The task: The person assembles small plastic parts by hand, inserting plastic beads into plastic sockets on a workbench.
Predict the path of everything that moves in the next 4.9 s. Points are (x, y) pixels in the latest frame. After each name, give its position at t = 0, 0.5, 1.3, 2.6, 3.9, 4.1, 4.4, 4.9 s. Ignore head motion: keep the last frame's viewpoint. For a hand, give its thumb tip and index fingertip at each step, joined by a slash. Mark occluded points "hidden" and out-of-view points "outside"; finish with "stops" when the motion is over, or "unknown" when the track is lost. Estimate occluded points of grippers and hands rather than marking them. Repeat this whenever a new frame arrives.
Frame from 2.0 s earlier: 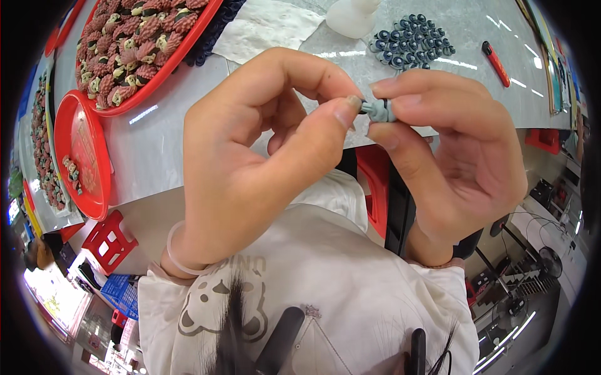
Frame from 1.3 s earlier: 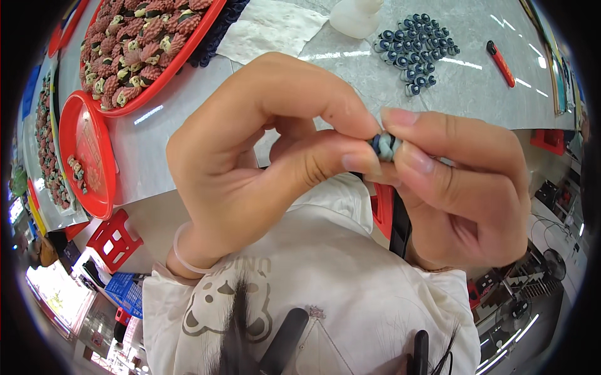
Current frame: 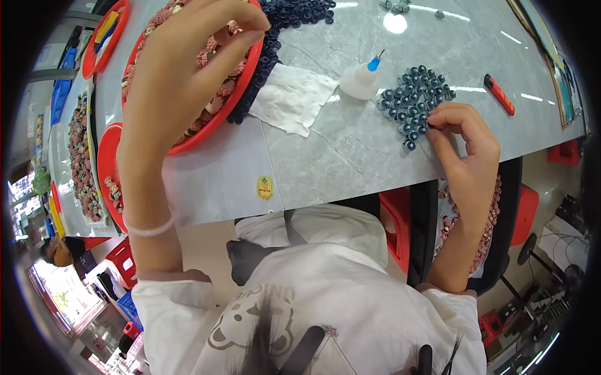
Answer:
gray-blue plastic figure piece: (405, 7) (405, 7) (454, 58) (384, 185) (427, 127) stops
dark blue plastic ring: hidden hidden (306, 160) (379, 193) (429, 126) stops
gray-blue plastic figure piece: (396, 8) (396, 8) (396, 8) (396, 8) (396, 8) (396, 8) (398, 11) (526, 113)
left hand: (255, 41)/(269, 28) (282, 28)/(282, 25) (292, 161)/(280, 142) (361, 199)/(348, 173) (305, 18)/(304, 16) (302, 19)/(299, 16) (297, 23)/(295, 20) (321, 173)/(312, 147)
right hand: (442, 133)/(442, 121) (478, 100)/(475, 90) (462, 63)/(447, 43) (391, 199)/(388, 167) (494, 121)/(497, 110) (493, 80)/(494, 71) (408, 14)/(411, 7) (523, 118)/(510, 79)

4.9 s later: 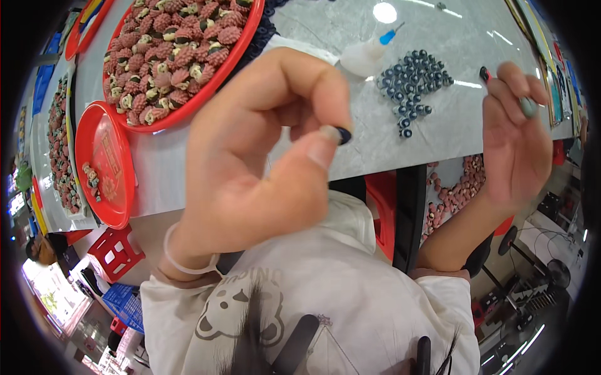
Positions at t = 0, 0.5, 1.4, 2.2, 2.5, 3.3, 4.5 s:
gray-blue plastic figure piece: (528, 107) (404, 183) (401, 172) (430, 107) stops
dark blue plastic ring: (342, 135) (388, 159) (393, 174) (433, 106) stops
gray-blue plastic figure piece: outside outside outside outside outside (483, 48) (381, 165)
dark blue plastic ring: hidden hidden hidden hidden hidden (324, 132) (381, 165)
left hand: (348, 143)/(331, 117) (374, 174)/(361, 126) (387, 199)/(384, 162) outside outside (307, 135)/(307, 118) (376, 172)/(356, 140)
right hand: (525, 111)/(514, 75) (409, 213)/(422, 162) (424, 186)/(423, 154) (449, 120)/(451, 107) (489, 111)/(489, 98) (493, 51)/(475, 26) (379, 180)/(413, 167)

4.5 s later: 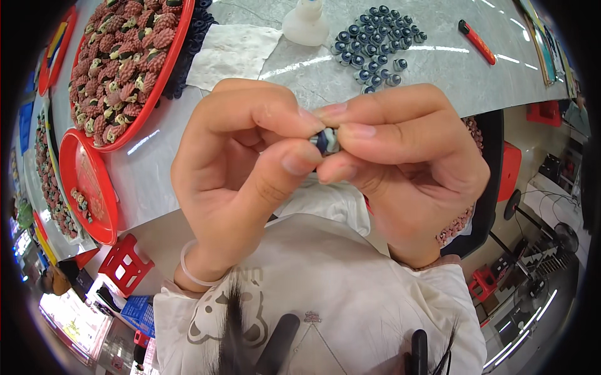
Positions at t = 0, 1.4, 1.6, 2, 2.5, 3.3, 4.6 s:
gray-blue plastic figure piece: outside outside outside outside (339, 163) (324, 171) (341, 176)
dark blue plastic ring: hidden hidden hidden (193, 42) (307, 176) hidden (330, 188)
left hand: (310, 154)/(287, 117) outside outside (171, 40)/(181, 45) (284, 191)/(277, 140) (262, 186)/(273, 164) (333, 207)/(291, 153)
right hand: (327, 161)/(364, 139) (460, 29)/(455, 17) outside outside (347, 175)/(371, 150) (332, 203)/(347, 151) (381, 187)/(347, 130)

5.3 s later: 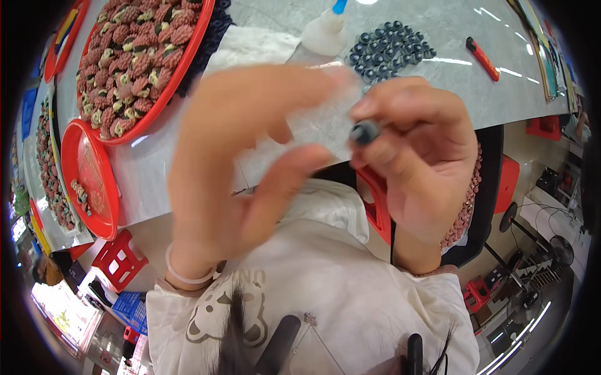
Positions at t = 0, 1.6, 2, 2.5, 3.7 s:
gray-blue plastic figure piece: hidden outside (514, 86) (407, 158) (389, 167)
dark blue plastic ring: hidden hidden (311, 10) (393, 155) (382, 169)
left hand: (318, 142)/(309, 81) outside (288, 22)/(288, 7) (373, 165)/(362, 133) (344, 174)/(341, 139)
right hand: (393, 146)/(395, 106) outside (524, 115)/(517, 73) (402, 190)/(433, 134) (393, 185)/(406, 160)

